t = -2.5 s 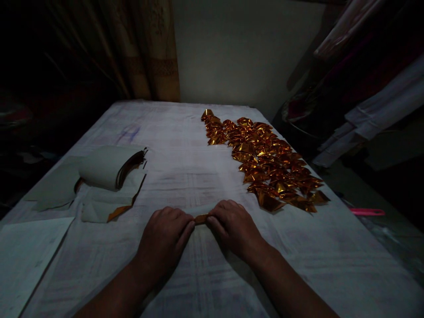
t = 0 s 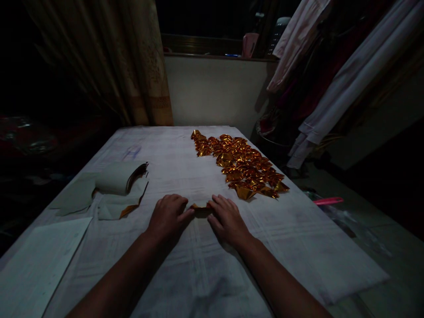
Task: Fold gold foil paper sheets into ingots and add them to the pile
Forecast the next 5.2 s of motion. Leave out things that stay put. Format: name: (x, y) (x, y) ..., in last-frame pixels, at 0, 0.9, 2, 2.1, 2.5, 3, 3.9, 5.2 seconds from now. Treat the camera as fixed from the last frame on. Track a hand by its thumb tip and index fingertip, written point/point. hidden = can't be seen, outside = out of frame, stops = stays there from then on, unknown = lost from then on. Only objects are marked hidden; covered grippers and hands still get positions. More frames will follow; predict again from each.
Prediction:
gold foil paper ingot: (201, 210) (198, 210) (199, 208) (199, 209) (199, 208) (198, 209) (198, 210) (193, 195)
left hand: (190, 210)/(188, 206) (195, 218)/(197, 212) (195, 215)/(195, 216) (197, 218)/(196, 216) (199, 220)/(196, 215) (200, 221)/(196, 218) (198, 222)/(197, 214) (189, 212)/(193, 214)
right hand: (211, 217)/(206, 203) (210, 217)/(202, 208) (203, 224)/(201, 223) (205, 222)/(203, 221) (205, 217)/(204, 219) (205, 218)/(205, 218) (211, 209)/(209, 211) (212, 206)/(205, 199)

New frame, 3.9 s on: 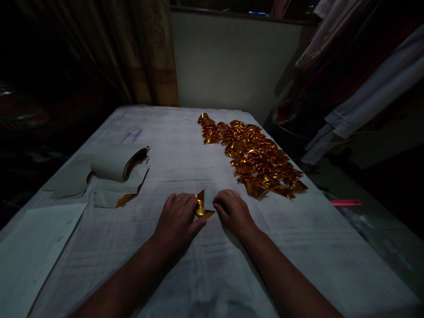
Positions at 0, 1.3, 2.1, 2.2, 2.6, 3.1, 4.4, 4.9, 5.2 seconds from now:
gold foil paper ingot: (202, 205) (197, 188) stops
left hand: (202, 218)/(200, 209) (192, 207)/(196, 208) (197, 200)/(195, 195) (198, 201)/(195, 195) (193, 199)/(198, 199) (198, 206)/(206, 200) (199, 207)/(209, 197) (198, 209)/(208, 200) (196, 209)/(205, 205)
right hand: (216, 204)/(214, 206) (217, 201)/(210, 193) (218, 193)/(207, 181) (216, 192)/(207, 186) (212, 201)/(206, 198) (212, 196)/(209, 197) (211, 194)/(212, 193) stops

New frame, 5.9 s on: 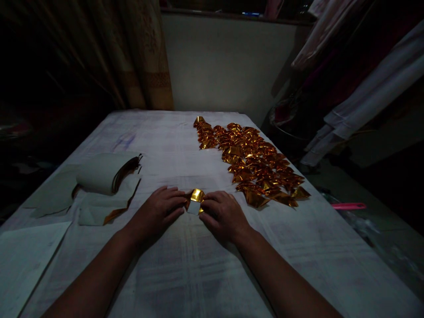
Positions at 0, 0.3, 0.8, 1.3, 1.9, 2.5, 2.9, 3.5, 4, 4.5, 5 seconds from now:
left hand: (182, 209)/(189, 202) (186, 207)/(190, 206) (189, 206)/(191, 203) (186, 204)/(190, 203) (191, 201)/(187, 206) (189, 201)/(196, 195) (186, 201)/(195, 194) (182, 198)/(191, 188) (178, 200)/(179, 186) (185, 208)/(189, 201) (184, 200)/(184, 203)
right hand: (201, 213)/(199, 207) (200, 213)/(199, 206) (199, 206)/(200, 205) (203, 207)/(199, 202) (208, 200)/(206, 200) (205, 202)/(198, 194) (196, 214)/(197, 193) (196, 214)/(198, 193) (197, 214)/(198, 192) (200, 210)/(197, 194) (199, 202)/(197, 194)

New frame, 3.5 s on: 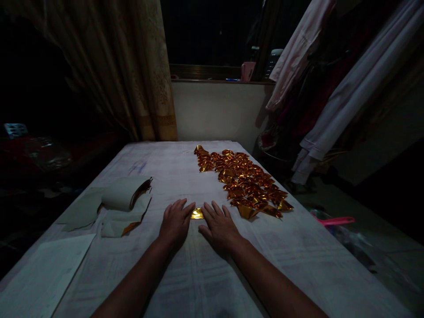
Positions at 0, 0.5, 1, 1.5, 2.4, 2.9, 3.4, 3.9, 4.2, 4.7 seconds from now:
gold foil paper ingot: (197, 214) (196, 214) (197, 214) (198, 213) (194, 209) (194, 210) (193, 210) (192, 209) (194, 208) (199, 188)
left hand: (186, 214)/(194, 205) (183, 216)/(184, 204) (189, 222)/(192, 216) (188, 215)/(189, 218) (184, 209)/(182, 214) (183, 209)/(182, 214) (183, 210)/(184, 215) (185, 210)/(185, 214) (184, 209)/(184, 213) (184, 206)/(183, 215)
right hand: (198, 227)/(200, 209) (199, 227)/(200, 208) (202, 223)/(199, 209) (201, 216)/(199, 210) (204, 208)/(199, 207) (204, 207)/(200, 210) (203, 208)/(198, 211) (201, 208)/(197, 211) (204, 208)/(201, 210) (209, 186)/(207, 188)

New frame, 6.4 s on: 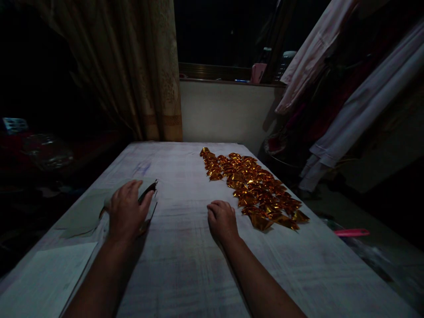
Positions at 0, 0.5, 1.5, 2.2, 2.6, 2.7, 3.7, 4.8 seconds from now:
gold foil paper sheet: (137, 191) (133, 193) (166, 199) (186, 220) (192, 209) (195, 206) (201, 214) (199, 229)
left hand: (151, 192)/(146, 185) (140, 199)/(132, 195) (150, 192)/(151, 197) (170, 210)/(170, 198) (177, 207)/(178, 195) (185, 210)/(186, 201) (184, 223)/(196, 210) (189, 221)/(188, 226)
right hand: (212, 211)/(206, 208) (212, 210)/(206, 208) (212, 209)/(206, 204) (219, 213)/(214, 205) (205, 220)/(205, 203) (206, 219)/(205, 203) (214, 213)/(207, 210) (207, 225)/(205, 226)

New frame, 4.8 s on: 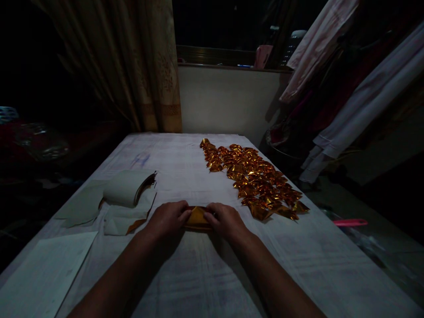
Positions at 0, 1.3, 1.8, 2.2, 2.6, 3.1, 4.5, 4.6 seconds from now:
left hand: (188, 212)/(187, 216) (190, 210)/(189, 207) (193, 207)/(190, 208) (193, 205)/(189, 209) (192, 205)/(189, 210) (190, 210)/(189, 215) (191, 214)/(193, 213) (191, 214)/(193, 213)
right hand: (206, 215)/(204, 216) (207, 209)/(208, 210) (208, 208)/(207, 209) (210, 204)/(208, 209) (210, 204)/(208, 209) (208, 207)/(207, 210) (198, 226)/(194, 227) (200, 230)/(196, 231)

